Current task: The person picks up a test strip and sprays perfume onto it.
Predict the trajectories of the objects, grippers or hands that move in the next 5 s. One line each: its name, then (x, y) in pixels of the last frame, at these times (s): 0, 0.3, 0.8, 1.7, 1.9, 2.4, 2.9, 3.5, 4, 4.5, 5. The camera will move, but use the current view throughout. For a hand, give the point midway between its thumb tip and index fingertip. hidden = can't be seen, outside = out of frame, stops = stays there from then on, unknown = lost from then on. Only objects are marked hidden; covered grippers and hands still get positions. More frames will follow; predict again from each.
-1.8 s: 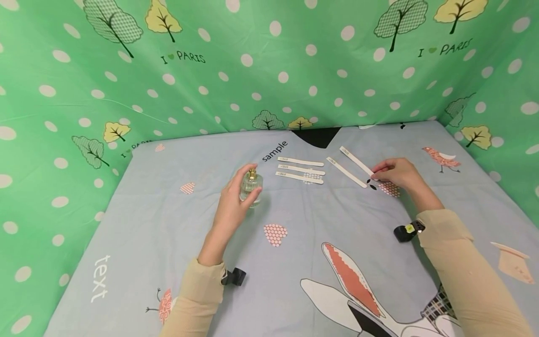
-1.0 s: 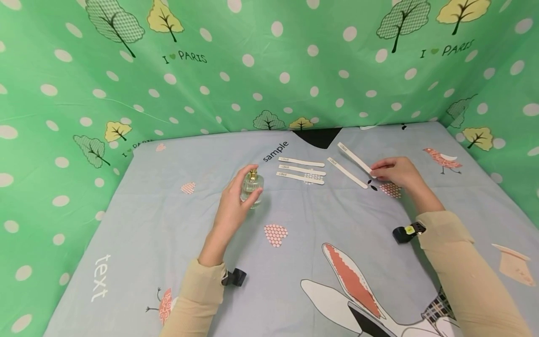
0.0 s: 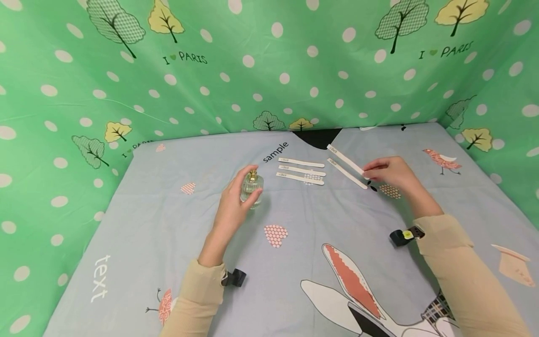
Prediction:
white paper test strip: (347, 160) (343, 162) (336, 166) (326, 172) (324, 173) (316, 176) (309, 177) (304, 178) (301, 179) (297, 180) (295, 183)
right hand: (361, 171) (358, 173) (352, 177) (343, 181) (341, 183) (333, 185) (327, 185) (322, 186) (319, 187) stops

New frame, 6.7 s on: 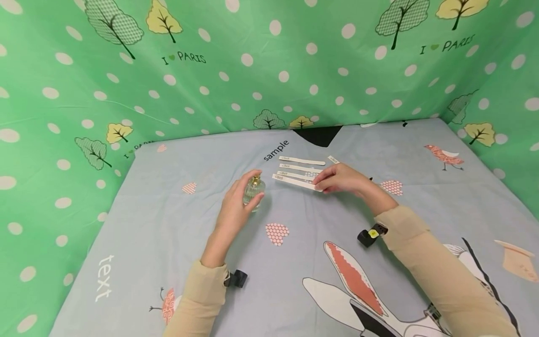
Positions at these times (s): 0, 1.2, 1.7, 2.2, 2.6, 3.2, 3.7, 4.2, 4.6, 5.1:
white paper test strip: (334, 160) (334, 160) (334, 160) (334, 160) (334, 160) (351, 173) (343, 163) (329, 168) (318, 173) (309, 176)
right hand: (313, 187) (332, 175) (348, 169) (358, 169) (359, 176) (358, 181) (356, 172) (342, 172) (334, 173) (325, 175)

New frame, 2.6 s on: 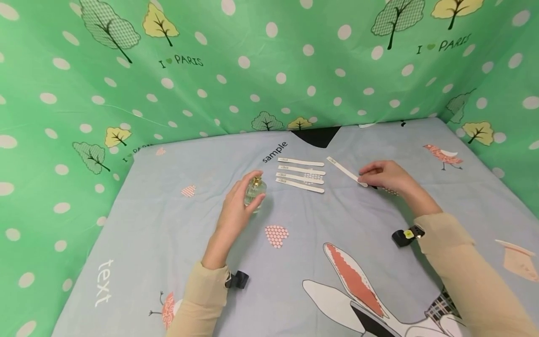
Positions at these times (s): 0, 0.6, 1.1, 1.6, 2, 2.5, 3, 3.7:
white paper test strip: (347, 171) (344, 174) (334, 164) (316, 170) (305, 176) (295, 179) (289, 183) (278, 183)
right hand: (358, 176) (357, 181) (354, 173) (340, 172) (332, 174) (323, 176) (315, 179) (306, 182)

